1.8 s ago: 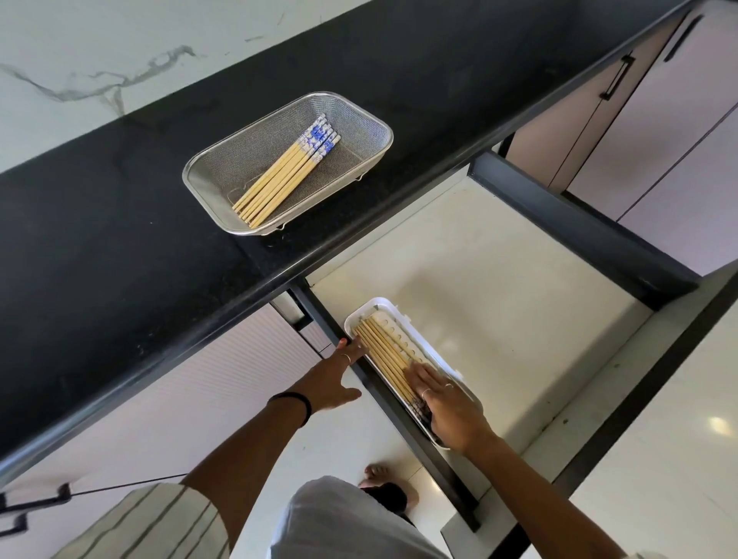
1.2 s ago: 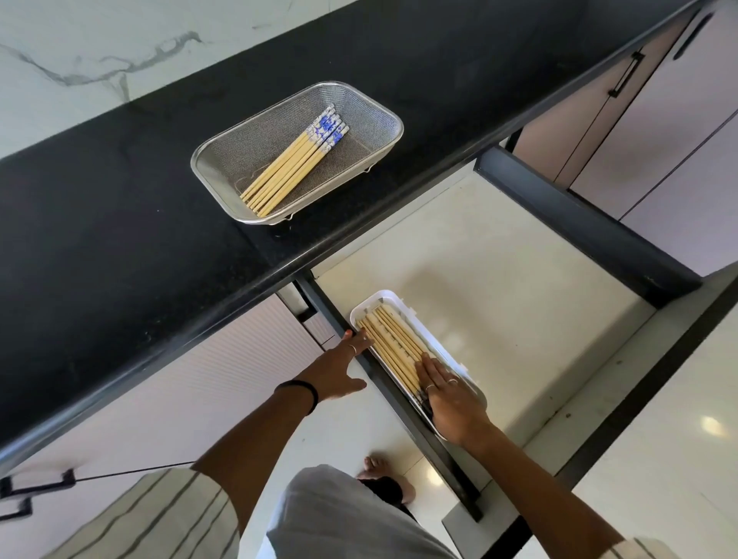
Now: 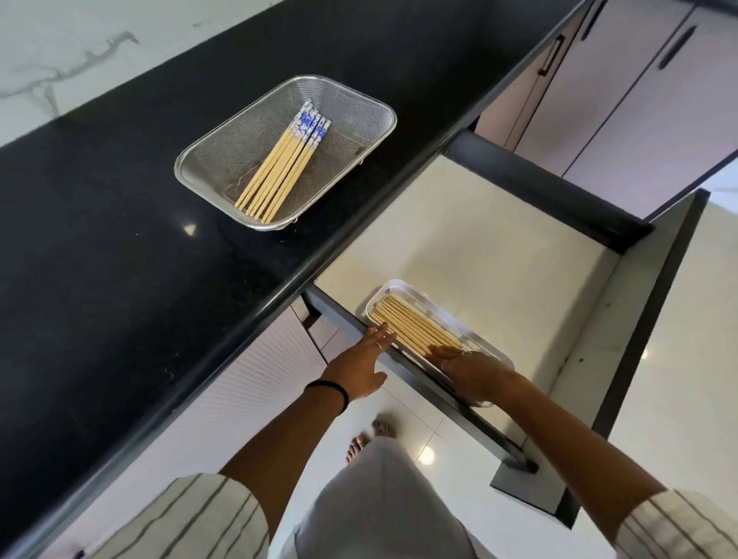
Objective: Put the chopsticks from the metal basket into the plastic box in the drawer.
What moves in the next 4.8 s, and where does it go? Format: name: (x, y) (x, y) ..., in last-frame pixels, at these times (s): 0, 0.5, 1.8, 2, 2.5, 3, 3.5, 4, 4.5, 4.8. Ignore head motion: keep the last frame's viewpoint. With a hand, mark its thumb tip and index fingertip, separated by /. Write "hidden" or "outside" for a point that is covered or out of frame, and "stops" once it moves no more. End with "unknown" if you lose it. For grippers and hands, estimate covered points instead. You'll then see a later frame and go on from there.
bunch of wooden chopsticks with blue-white ends: (422, 335) (422, 334) (425, 339) (423, 338) (429, 337) (427, 337) (426, 336) (435, 347) stops
left hand: (386, 370)/(394, 328) (385, 371)/(395, 328) (376, 367)/(392, 324) (376, 367)/(394, 325) (380, 369)/(393, 325) (375, 363)/(393, 324) (378, 364)/(391, 324) (391, 352)/(390, 320) (383, 341)/(386, 327) (380, 337)/(388, 323)
right hand: (452, 371)/(425, 349) (453, 371)/(421, 341) (451, 373)/(447, 340) (456, 369)/(454, 358) (443, 366)/(442, 371) (439, 354)/(438, 365) (438, 358)/(436, 356) (424, 286)/(423, 291) (339, 159)/(331, 151) (299, 160)/(287, 151)

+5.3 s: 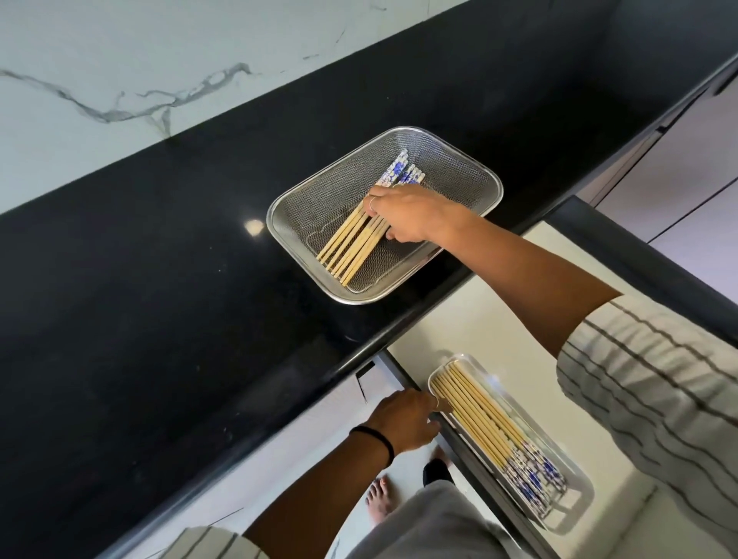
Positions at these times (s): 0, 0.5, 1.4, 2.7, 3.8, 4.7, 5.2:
bunch of wooden chopsticks with blue-white ends: (376, 224) (384, 200) (510, 397) (498, 420) stops
right hand: (393, 227)/(368, 208) (415, 197)/(383, 182) (502, 401)/(502, 394) (501, 457)/(500, 424) (505, 488)/(495, 454) (517, 474)/(519, 450) (512, 464)/(511, 443)

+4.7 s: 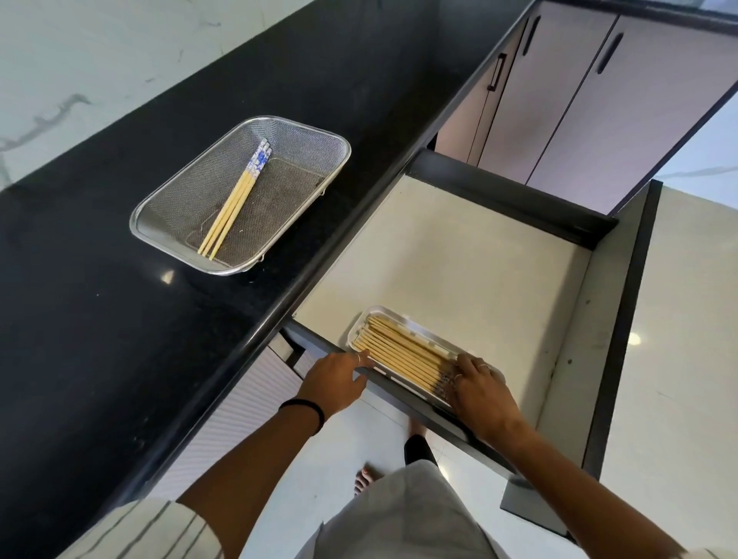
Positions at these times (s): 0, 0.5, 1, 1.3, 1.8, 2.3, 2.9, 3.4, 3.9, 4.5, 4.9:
small bunch of wooden chopsticks with blue-white ends: (235, 198) (235, 198) (235, 198) (235, 198) (235, 198) (235, 198) (235, 198) (235, 197) (236, 153) (414, 249) (421, 337)
right hand: (444, 391)/(444, 372) (436, 382)/(436, 368) (429, 394)/(428, 381) (432, 389)/(432, 390) (424, 384)/(431, 398) (386, 279)/(400, 303) (266, 189)/(263, 188) (264, 194)/(228, 182) (273, 145)/(241, 141) (415, 273)/(407, 270) (417, 348)/(418, 339)

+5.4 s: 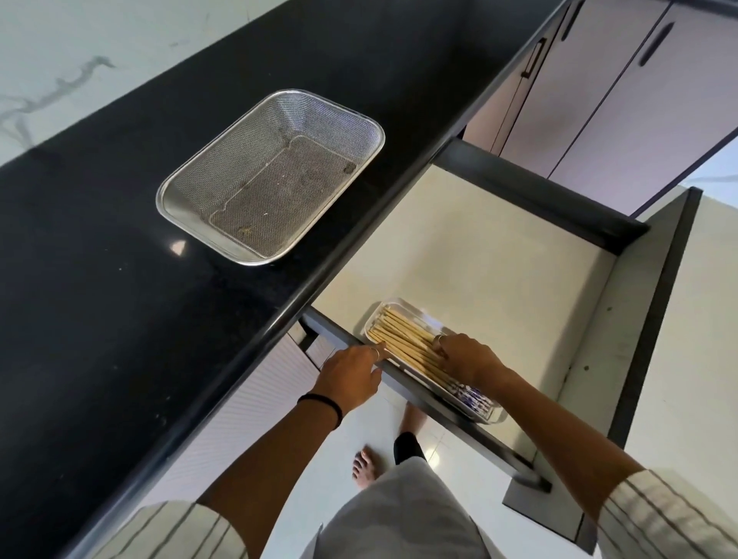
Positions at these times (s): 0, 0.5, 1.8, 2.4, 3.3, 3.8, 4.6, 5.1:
right hand: (441, 353)/(435, 351) (445, 370)/(434, 353) (450, 367)/(441, 366) (450, 379)/(439, 357) (443, 389)/(436, 361) (451, 374)/(445, 363) (451, 388)/(447, 364) (455, 400)/(448, 381)

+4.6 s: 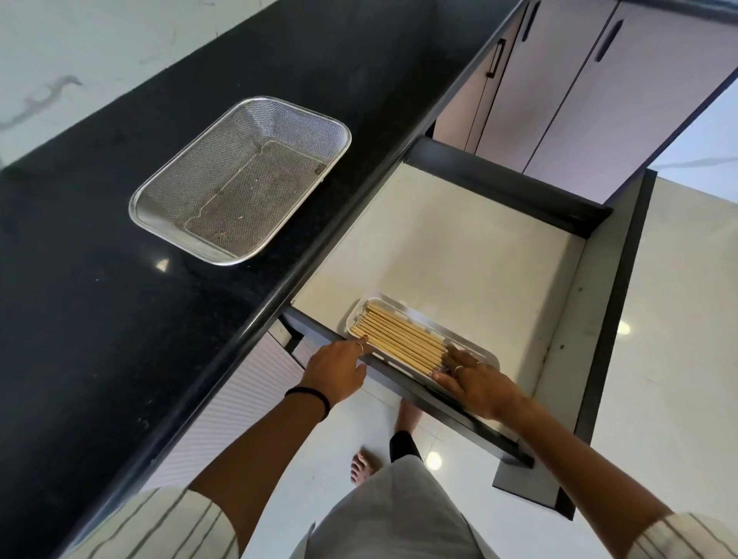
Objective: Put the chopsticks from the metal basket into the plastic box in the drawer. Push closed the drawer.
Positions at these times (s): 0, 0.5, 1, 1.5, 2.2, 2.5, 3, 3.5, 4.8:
kitchen drawer with pale pink front and black handle: (457, 299) (457, 299) (457, 299) (457, 299) (457, 299) (457, 299) (494, 284) (506, 280) (450, 248)
left hand: (366, 361)/(369, 338) (366, 361)/(368, 338) (364, 360)/(369, 341) (367, 362)/(369, 339) (379, 369)/(370, 340) (424, 373)/(404, 338) (599, 398)/(540, 356) (599, 401)/(552, 363) (494, 342)/(465, 310)
right hand: (433, 375)/(429, 353) (437, 385)/(431, 370) (431, 382)/(439, 399) (433, 372)/(431, 364) (433, 373)/(444, 372) (469, 372)/(462, 363) (588, 363)/(562, 348) (603, 366)/(575, 353) (499, 312)/(475, 301)

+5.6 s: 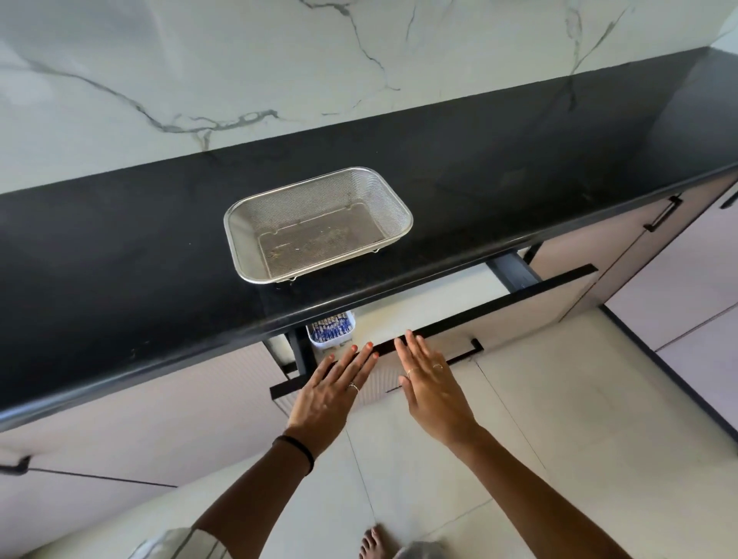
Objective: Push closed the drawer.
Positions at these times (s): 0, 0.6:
kitchen drawer with pale pink front and black handle: (427, 320) (408, 310)
left hand: (331, 407)/(367, 358) (317, 361)/(338, 322)
right hand: (402, 372)/(399, 336) (384, 342)/(397, 303)

